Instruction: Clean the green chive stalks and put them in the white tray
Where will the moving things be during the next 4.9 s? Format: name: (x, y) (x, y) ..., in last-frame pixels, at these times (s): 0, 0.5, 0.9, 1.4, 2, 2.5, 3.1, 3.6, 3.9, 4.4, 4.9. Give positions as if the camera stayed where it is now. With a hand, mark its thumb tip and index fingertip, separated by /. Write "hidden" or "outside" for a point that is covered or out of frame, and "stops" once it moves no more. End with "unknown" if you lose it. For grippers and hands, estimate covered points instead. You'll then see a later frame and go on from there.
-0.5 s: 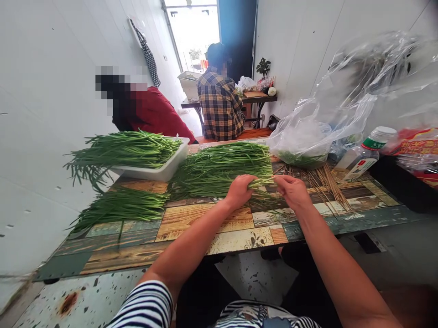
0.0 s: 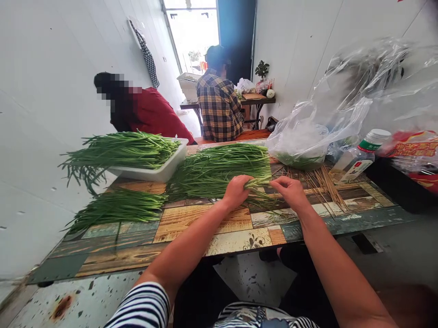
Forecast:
left hand: (249, 186)/(254, 182) (247, 188)/(255, 182) (243, 177)/(248, 172) (247, 186)/(255, 181) (247, 187)/(253, 184) (250, 189)/(252, 191) (251, 187)/(249, 192) (252, 184)/(246, 191) (252, 184)/(247, 191) (249, 187)/(249, 191) (244, 190)/(253, 185)
right hand: (270, 182)/(271, 187) (277, 176)/(280, 186) (263, 191)/(263, 192) (265, 184)/(265, 188) (276, 174)/(275, 186) (263, 186)/(262, 188) (261, 186)/(264, 191) (268, 180)/(269, 182) (266, 181)/(267, 189) (270, 180)/(268, 180) (267, 180)/(267, 192)

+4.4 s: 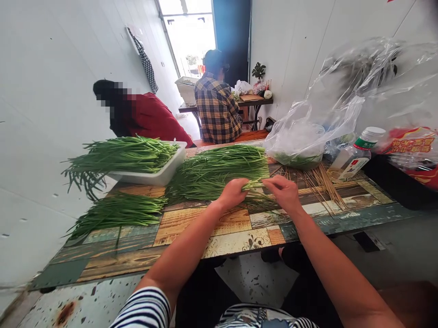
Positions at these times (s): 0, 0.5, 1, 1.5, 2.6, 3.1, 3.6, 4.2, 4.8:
left hand: (247, 188)/(248, 191) (243, 191)/(252, 186) (245, 188)/(251, 186) (245, 190)/(251, 187) (244, 192)/(252, 186) (243, 192)/(253, 185) (241, 185)/(247, 178) (242, 189)/(249, 181) (242, 189)/(250, 183)
right hand: (268, 180)/(266, 181) (265, 180)/(266, 192) (262, 183)/(265, 192) (261, 187)/(265, 189) (265, 190)/(264, 192) (268, 181)/(267, 183) (266, 185)/(266, 188) (265, 184)/(264, 185) (259, 186)/(258, 190)

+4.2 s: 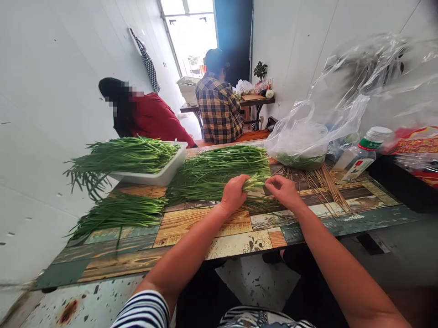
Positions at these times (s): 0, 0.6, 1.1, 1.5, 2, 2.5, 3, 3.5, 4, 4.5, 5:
left hand: (243, 190)/(250, 182) (242, 190)/(251, 184) (243, 191)/(251, 185) (244, 193)/(253, 188) (241, 185)/(247, 177) (244, 191)/(253, 185) (245, 192)/(254, 186) (250, 186)/(250, 190) (247, 180)/(248, 179) (249, 182)/(252, 178) (251, 187)/(254, 185)
right hand: (266, 185)/(265, 186) (260, 187)/(259, 191) (258, 186)/(259, 189) (267, 178)/(266, 188) (268, 179)/(267, 180) (259, 187)/(258, 187) (264, 181)/(269, 187) (270, 175)/(273, 185) (271, 180)/(268, 176) (268, 183)/(267, 183) (259, 186)/(260, 187)

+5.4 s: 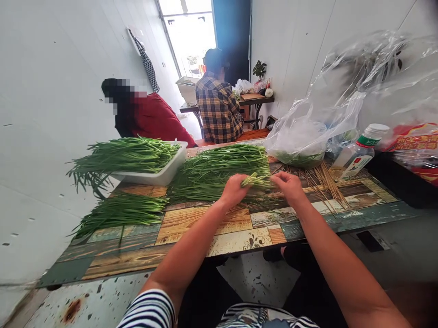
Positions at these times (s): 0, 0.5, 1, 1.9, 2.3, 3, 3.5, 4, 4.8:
left hand: (250, 184)/(250, 186) (251, 185)/(253, 188) (246, 188)/(255, 184) (249, 179)/(252, 175) (250, 183)/(254, 177) (252, 184)/(252, 186) (251, 183)/(251, 185) (250, 181)/(249, 183) (250, 182)/(251, 180)
right hand: (272, 177)/(273, 182) (265, 183)/(264, 182) (273, 175)/(274, 183) (268, 178)/(270, 184) (267, 178)/(266, 183) (264, 178)/(263, 181) (260, 180)/(259, 181) (273, 170)/(271, 176) (267, 181)/(266, 183)

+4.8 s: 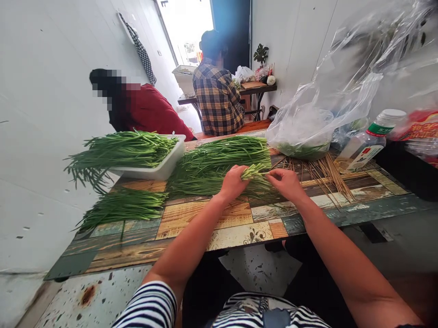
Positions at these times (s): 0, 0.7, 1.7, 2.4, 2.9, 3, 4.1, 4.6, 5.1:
bunch of green chives: (222, 180) (223, 181) (220, 178) (218, 177) (219, 178) (219, 178) (194, 154) (117, 172) (24, 193)
left hand: (250, 176)/(251, 174) (250, 177)/(250, 179) (249, 174)/(246, 178) (248, 172)/(246, 170) (249, 173)/(247, 172) (249, 173)/(246, 171) (185, 123)/(184, 127) unknown
right hand: (269, 175)/(267, 176) (277, 164)/(276, 168) (275, 162)/(276, 179) (261, 180)/(259, 179) (264, 175)/(261, 174) (264, 175)/(261, 173) (253, 184)/(252, 177) (259, 185)/(252, 179) (259, 185)/(252, 179)

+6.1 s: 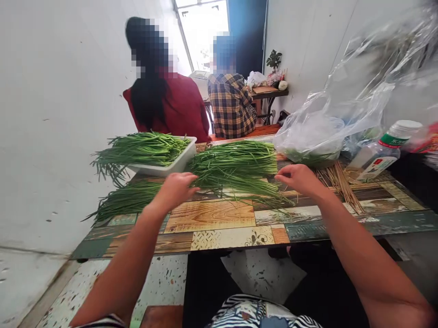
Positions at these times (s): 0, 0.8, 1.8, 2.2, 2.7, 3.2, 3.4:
small bunch of green chive stalks: (246, 189) (242, 181) (235, 185) (235, 184) (244, 184) (235, 185) (235, 184)
left hand: (204, 191)/(202, 180) (261, 182)/(260, 171) (264, 183)/(268, 176) (267, 182)/(270, 177) (244, 172)/(250, 164) (265, 185)/(269, 178) (262, 183)/(266, 183)
right hand: (275, 177)/(276, 181) (274, 177)/(274, 178) (267, 181)/(267, 180) (266, 181)/(266, 182) (273, 176)/(272, 178) (268, 178)/(267, 179) (269, 178)/(268, 180)

